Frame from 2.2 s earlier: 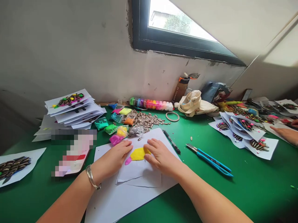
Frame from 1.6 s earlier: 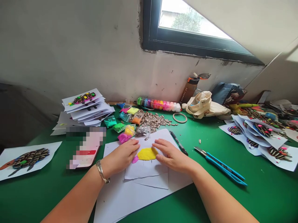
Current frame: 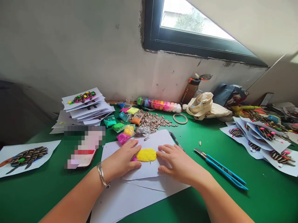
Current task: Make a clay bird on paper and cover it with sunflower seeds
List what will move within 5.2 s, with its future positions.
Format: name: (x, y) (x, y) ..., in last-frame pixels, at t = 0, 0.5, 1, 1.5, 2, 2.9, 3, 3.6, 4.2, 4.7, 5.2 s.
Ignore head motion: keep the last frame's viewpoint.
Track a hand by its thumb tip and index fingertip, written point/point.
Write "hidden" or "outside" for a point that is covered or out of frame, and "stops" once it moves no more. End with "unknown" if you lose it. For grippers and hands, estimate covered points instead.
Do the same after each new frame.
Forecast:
left hand: (141, 164)/(142, 152) (141, 164)/(142, 152) (141, 165)/(143, 154) (141, 165)/(143, 153) (141, 168)/(141, 156) (135, 173)/(141, 155) (135, 173)/(140, 154) (133, 176)/(140, 158) (132, 178)/(140, 159) (133, 179)/(141, 156) (134, 180)/(141, 156)
right hand: (160, 168)/(156, 158) (160, 169)/(154, 155) (155, 180)/(147, 159) (145, 187)/(141, 160) (141, 184)/(137, 160) (139, 184)/(135, 163) (138, 185)/(134, 162) (135, 187)/(132, 165) unknown

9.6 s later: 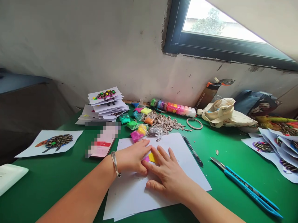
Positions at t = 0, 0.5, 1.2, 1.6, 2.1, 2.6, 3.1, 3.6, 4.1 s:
left hand: (145, 175)/(153, 153) (144, 175)/(152, 149) (145, 176)/(152, 149) (145, 177)/(152, 148) (145, 178)/(152, 149) (145, 177)/(152, 148) (145, 176)/(152, 148) stops
right hand: (147, 188)/(143, 164) (149, 184)/(146, 156) (152, 181)/(147, 158) (156, 181)/(150, 160) (159, 185)/(152, 161) (160, 187)/(153, 160) (166, 184)/(157, 163) (172, 175)/(165, 160) (173, 181)/(164, 164)

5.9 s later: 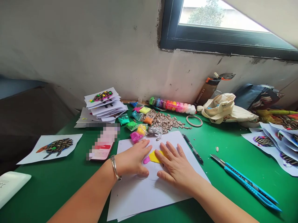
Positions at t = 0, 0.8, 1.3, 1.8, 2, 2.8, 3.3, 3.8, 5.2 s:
left hand: (147, 176)/(153, 149) (155, 188)/(156, 154) (156, 186)/(158, 154) (156, 185)/(157, 152) (156, 184)/(156, 152) stops
right hand: (158, 175)/(154, 153) (160, 173)/(157, 150) (164, 172)/(161, 150) (168, 165)/(165, 146) (174, 165)/(169, 147) (173, 168)/(168, 157) (174, 171)/(169, 160) (171, 167)/(167, 155) (161, 164)/(160, 148)

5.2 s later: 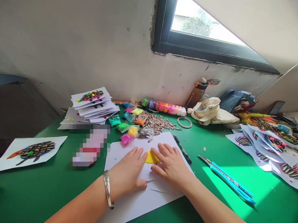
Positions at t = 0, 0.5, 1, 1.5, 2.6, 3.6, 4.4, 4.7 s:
left hand: (144, 186)/(147, 155) (144, 186)/(146, 155) (140, 181)/(145, 157) (137, 182)/(142, 155) (137, 185)/(142, 155) (138, 183)/(143, 154) stops
right hand: (152, 166)/(151, 150) (151, 167)/(149, 152) (147, 170)/(146, 151) (146, 173)/(146, 151) (143, 173)/(142, 152) (150, 171)/(145, 158) (155, 175)/(148, 165) (158, 174)/(151, 163)

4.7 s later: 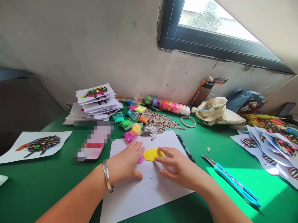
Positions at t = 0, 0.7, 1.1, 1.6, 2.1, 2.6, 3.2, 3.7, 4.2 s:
right hand: (162, 171)/(154, 161) (164, 169)/(157, 164) (164, 169)/(156, 163) (163, 171)/(155, 159) (160, 169)/(156, 159) (156, 170)/(154, 155) (154, 172)/(151, 154) (164, 166)/(158, 150) (163, 165)/(157, 151)

